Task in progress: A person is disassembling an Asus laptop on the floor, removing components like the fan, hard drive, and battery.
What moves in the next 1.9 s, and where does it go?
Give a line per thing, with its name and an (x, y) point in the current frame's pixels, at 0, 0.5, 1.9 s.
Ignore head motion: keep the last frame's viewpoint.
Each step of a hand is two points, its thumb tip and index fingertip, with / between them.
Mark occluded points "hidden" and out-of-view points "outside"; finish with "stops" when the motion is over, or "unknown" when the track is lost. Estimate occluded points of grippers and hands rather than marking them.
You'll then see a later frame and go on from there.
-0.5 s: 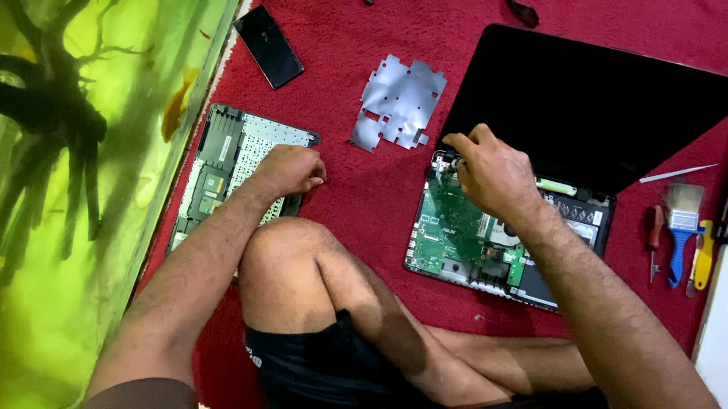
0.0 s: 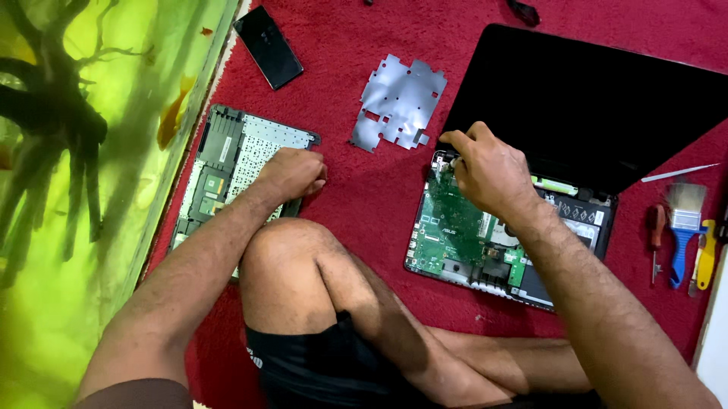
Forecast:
left hand: (324, 185)/(314, 178) (328, 162)/(320, 167) (471, 170)/(473, 167)
right hand: (459, 165)/(444, 142) (461, 166)/(446, 141) (548, 170)/(552, 162)

